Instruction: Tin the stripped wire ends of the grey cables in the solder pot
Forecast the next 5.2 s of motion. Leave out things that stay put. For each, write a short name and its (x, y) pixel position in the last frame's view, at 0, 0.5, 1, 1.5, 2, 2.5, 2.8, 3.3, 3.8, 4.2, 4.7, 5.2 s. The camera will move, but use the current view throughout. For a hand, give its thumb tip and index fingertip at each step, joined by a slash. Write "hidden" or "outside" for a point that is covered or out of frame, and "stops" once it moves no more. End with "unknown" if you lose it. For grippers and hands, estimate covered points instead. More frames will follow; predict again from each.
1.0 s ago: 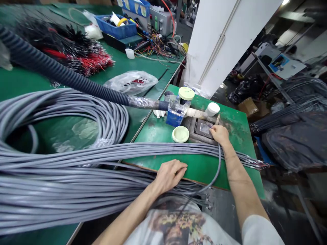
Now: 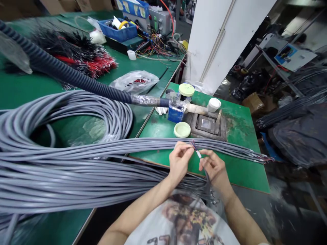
grey cable with stripped wire ends: (206, 175) (202, 179) (203, 184) (204, 186) (202, 184) (199, 181) (203, 178) (224, 159) (216, 156) (233, 148) (226, 147) (225, 147)
left hand: (193, 151)/(193, 151) (196, 156)/(199, 155) (203, 169)/(204, 171) (203, 171)/(202, 175) (199, 169)/(199, 170) (193, 157)/(194, 159) (191, 152)/(194, 152) (184, 166)/(188, 163) (186, 171)/(190, 167) stops
right hand: (201, 159)/(199, 153) (199, 163)/(198, 152) (198, 149)/(198, 159) (196, 156)/(196, 163) (196, 160)/(198, 163) (205, 160)/(200, 156) (195, 168)/(190, 162) (190, 121)/(188, 122) (183, 119)/(184, 122) (202, 114)/(200, 117) (216, 113)/(215, 116) (216, 114)/(215, 118)

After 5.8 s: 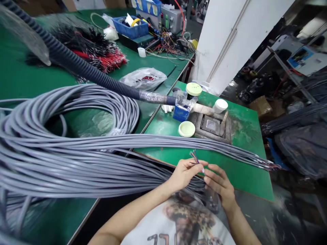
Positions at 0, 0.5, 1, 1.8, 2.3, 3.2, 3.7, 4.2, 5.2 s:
grey cable with stripped wire ends: (211, 187) (210, 187) (209, 186) (211, 183) (209, 182) (208, 179) (208, 181) (209, 180) (215, 171)
left hand: (204, 165)/(206, 170) (204, 167)/(206, 176) (206, 169)/(206, 177) (209, 177)/(210, 173) (200, 168)/(200, 165) (199, 161)/(197, 161) (197, 162)/(199, 162) (200, 164)/(199, 165) (196, 161)/(197, 159)
right hand: (208, 185)/(205, 179) (208, 188)/(205, 183) (214, 180)/(209, 175) (205, 182)/(210, 194) (205, 181)/(207, 194) (204, 178)/(205, 190) (204, 180)/(206, 193) (204, 179)/(200, 176) (189, 127)/(190, 128)

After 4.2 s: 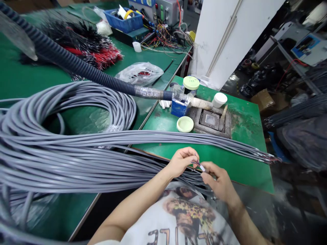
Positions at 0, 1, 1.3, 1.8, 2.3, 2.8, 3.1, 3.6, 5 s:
grey cable with stripped wire ends: (207, 174) (214, 165) (214, 163) (225, 161) (225, 161) (203, 153) (202, 162) (204, 166) (211, 181)
left hand: (198, 158)/(197, 160) (194, 156)/(195, 154) (194, 156)/(196, 155) (194, 157)/(196, 155) (194, 156)/(196, 154) (199, 152)/(200, 146) (198, 153)/(197, 159) (199, 156)/(197, 163) (190, 155)/(191, 150)
right hand: (202, 173)/(198, 170) (188, 122)/(188, 124) (188, 122)/(188, 122) (217, 119)/(219, 122) (215, 120)/(217, 123) (198, 147)/(197, 132) (195, 158)/(197, 141) (198, 164)/(199, 147) (200, 162)/(199, 172)

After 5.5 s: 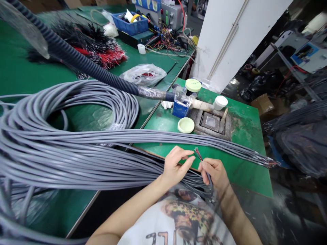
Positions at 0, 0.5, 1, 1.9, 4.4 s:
grey cable with stripped wire ends: (210, 180) (212, 179) (214, 181) (210, 163) (225, 152)
left hand: (193, 158)/(194, 153) (197, 167)/(197, 170) (194, 160)/(193, 163) (193, 156)/(194, 153) (218, 153)/(217, 152)
right hand: (201, 162)/(198, 172) (205, 156)/(199, 161) (199, 157)/(201, 161) (189, 123)/(191, 126) (240, 173)/(225, 168)

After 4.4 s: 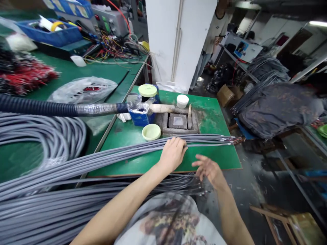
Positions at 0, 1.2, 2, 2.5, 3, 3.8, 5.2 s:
grey cable with stripped wire ends: hidden (177, 172) (174, 171) (173, 172) (177, 175) (176, 161) (184, 159)
left hand: (186, 147)/(185, 147) (162, 155)/(162, 155) (160, 156)/(161, 155) (166, 159)/(166, 160) (169, 161)/(169, 163) (165, 157)/(164, 160) (158, 159)/(159, 162)
right hand: (206, 158)/(196, 158) (177, 176)/(173, 177) (174, 174)/(170, 174) (172, 175)/(170, 180) (173, 158)/(169, 157) (167, 157)/(172, 162) (170, 117)/(175, 121)

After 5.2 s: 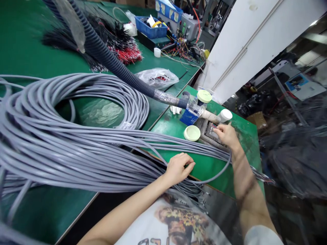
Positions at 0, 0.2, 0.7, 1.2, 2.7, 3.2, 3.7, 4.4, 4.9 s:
grey cable with stripped wire ends: (217, 176) (218, 175) (217, 173) (215, 178) (220, 177) (221, 180) (217, 184) (211, 188) (208, 189)
right hand: (213, 129)/(216, 134) (221, 133)/(223, 138) (219, 134)/(221, 138) (203, 130)/(205, 135) (219, 134)/(221, 139) (220, 136)/(222, 141) (211, 154)/(211, 161) (208, 168)/(206, 154) (212, 170)/(208, 166)

